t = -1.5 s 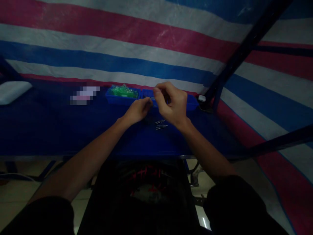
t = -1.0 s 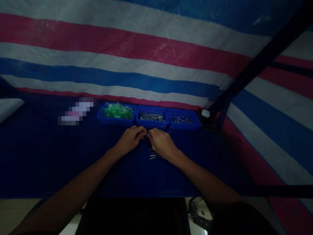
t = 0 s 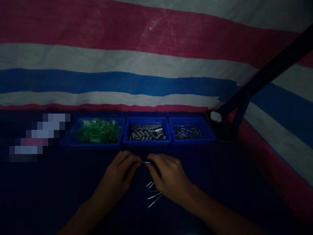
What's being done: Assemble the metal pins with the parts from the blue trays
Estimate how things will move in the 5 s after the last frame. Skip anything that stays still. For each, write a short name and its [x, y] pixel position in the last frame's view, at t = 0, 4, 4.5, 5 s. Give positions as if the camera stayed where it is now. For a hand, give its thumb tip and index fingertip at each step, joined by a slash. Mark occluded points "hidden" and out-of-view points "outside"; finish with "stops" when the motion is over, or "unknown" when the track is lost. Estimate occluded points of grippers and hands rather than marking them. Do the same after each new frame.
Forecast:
thin metal pin: [146, 163] [146, 171] [145, 171] [144, 167]
left hand: [138, 163]/[142, 163] [140, 171]/[143, 173] [139, 171]/[142, 173] [139, 169]/[141, 170]
right hand: [149, 164]/[146, 162] [231, 130]/[228, 129] [217, 135]/[224, 127] [223, 134]/[230, 128]

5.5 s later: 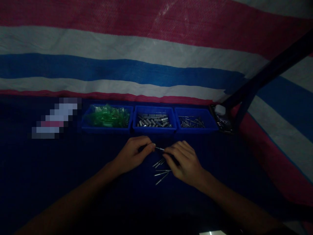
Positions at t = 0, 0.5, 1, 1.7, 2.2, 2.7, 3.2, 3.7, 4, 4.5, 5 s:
thin metal pin: [159, 149] [163, 151] [199, 120] hidden hidden hidden hidden hidden hidden hidden hidden
thin metal pin: [159, 164] [159, 164] [159, 164] [159, 164] [158, 150] [165, 156] [165, 155] [166, 153] [166, 156] [165, 156] [166, 160]
thin metal pin: [157, 163] [157, 163] [152, 154] [153, 153] [153, 153] hidden hidden hidden hidden hidden hidden
left hand: [154, 144]/[151, 153] [158, 157]/[156, 157] [152, 155]/[153, 155] [152, 159]/[150, 151] [149, 152]/[151, 154] [154, 159]/[161, 159] [155, 158]/[162, 156] [155, 157]/[157, 158] [157, 160]/[160, 159] stops
right hand: [165, 153]/[163, 150] [171, 150]/[169, 152] [205, 122]/[206, 122] [169, 154]/[167, 146] [166, 158]/[164, 148] [169, 161]/[166, 161] [169, 160]/[166, 160] [168, 162]/[167, 157] [170, 159]/[169, 160] stops

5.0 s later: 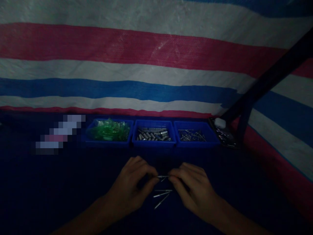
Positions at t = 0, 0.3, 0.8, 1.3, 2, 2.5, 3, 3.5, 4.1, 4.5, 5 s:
thin metal pin: hidden hidden hidden [152, 178] [146, 156] [149, 152] [149, 152] [148, 152] [149, 152] [148, 153] [147, 154]
left hand: [155, 176]/[156, 177] [154, 177]/[157, 179] [154, 177]/[156, 181] [150, 176]/[152, 175] [144, 154]/[142, 155] [146, 157]/[145, 154] [146, 158]/[145, 157] [146, 156]/[145, 154] [146, 160]/[146, 155] [146, 159]/[146, 154] [145, 158]/[144, 153]
right hand: [171, 177]/[168, 177] [172, 179]/[169, 179] [172, 182]/[170, 184] [190, 144]/[194, 134] [148, 161]/[148, 157] [151, 155]/[151, 156] [152, 155]/[152, 154] [149, 157]/[151, 153] [151, 155]/[152, 152] [152, 155]/[151, 154] [149, 159]/[148, 148]

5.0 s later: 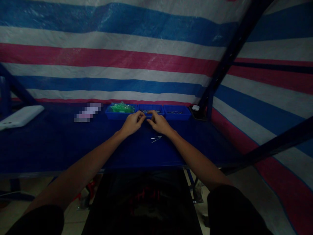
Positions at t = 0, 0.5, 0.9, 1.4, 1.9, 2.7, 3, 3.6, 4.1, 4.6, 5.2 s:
thin metal pin: [146, 117] [147, 117] [146, 117] [147, 118] [148, 119] [171, 104] hidden hidden hidden hidden hidden
thin metal pin: [158, 131] [158, 131] [158, 131] [158, 131] [158, 131] [158, 131] [156, 126] [152, 112] stops
left hand: [145, 117]/[145, 118] [145, 117]/[145, 119] [145, 118]/[146, 119] [145, 118]/[146, 122] [146, 119]/[146, 122] [154, 124]/[152, 125] [159, 128]/[158, 127] [151, 114]/[152, 114] [151, 114]/[153, 112] [152, 117]/[152, 117] [150, 113]/[151, 113]
right hand: [148, 120]/[147, 114] [148, 118]/[147, 120] [147, 118]/[147, 121] [149, 118]/[149, 118] [150, 118]/[149, 119] [170, 104]/[172, 104] [169, 107]/[169, 109] [152, 115]/[152, 113] [154, 114]/[154, 115] [157, 111]/[158, 113] [156, 111]/[157, 116]

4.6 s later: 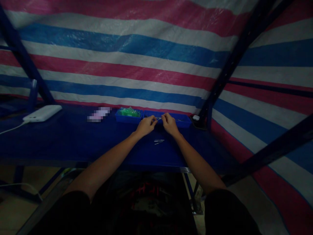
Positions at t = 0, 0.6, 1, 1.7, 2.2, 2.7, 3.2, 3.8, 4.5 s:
thin metal pin: [159, 140] [159, 140] [159, 140] [160, 141] [160, 136] [156, 121] stops
left hand: [157, 122]/[157, 123] [155, 118]/[156, 119] [156, 119]/[155, 121] [160, 140]/[160, 137] [158, 136]/[158, 137] [154, 122]/[155, 124] [154, 122]/[155, 122] [153, 124]/[155, 124] [153, 125]/[153, 125]
right hand: [162, 117]/[162, 119] [161, 117]/[161, 121] [163, 115]/[162, 118] [171, 115]/[173, 114] [166, 117]/[167, 115] [157, 122]/[156, 121] stops

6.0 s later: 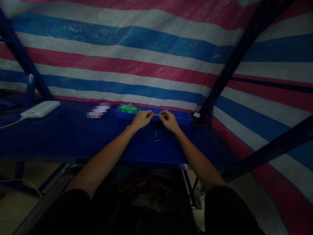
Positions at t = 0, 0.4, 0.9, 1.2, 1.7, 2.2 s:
thin metal pin: [157, 114] [181, 109] hidden hidden hidden hidden
thin metal pin: [156, 135] [156, 135] [154, 131] [153, 128] [152, 124] [156, 119]
left hand: [154, 115]/[153, 118] [159, 130]/[155, 128] [151, 128]/[155, 126] [146, 128]/[147, 127] [150, 124]/[152, 123] [152, 123]/[153, 120]
right hand: [159, 116]/[159, 115] [179, 110]/[179, 110] [160, 119]/[159, 119] [155, 123]/[154, 123] [153, 127]/[153, 125] [158, 118]/[159, 119]

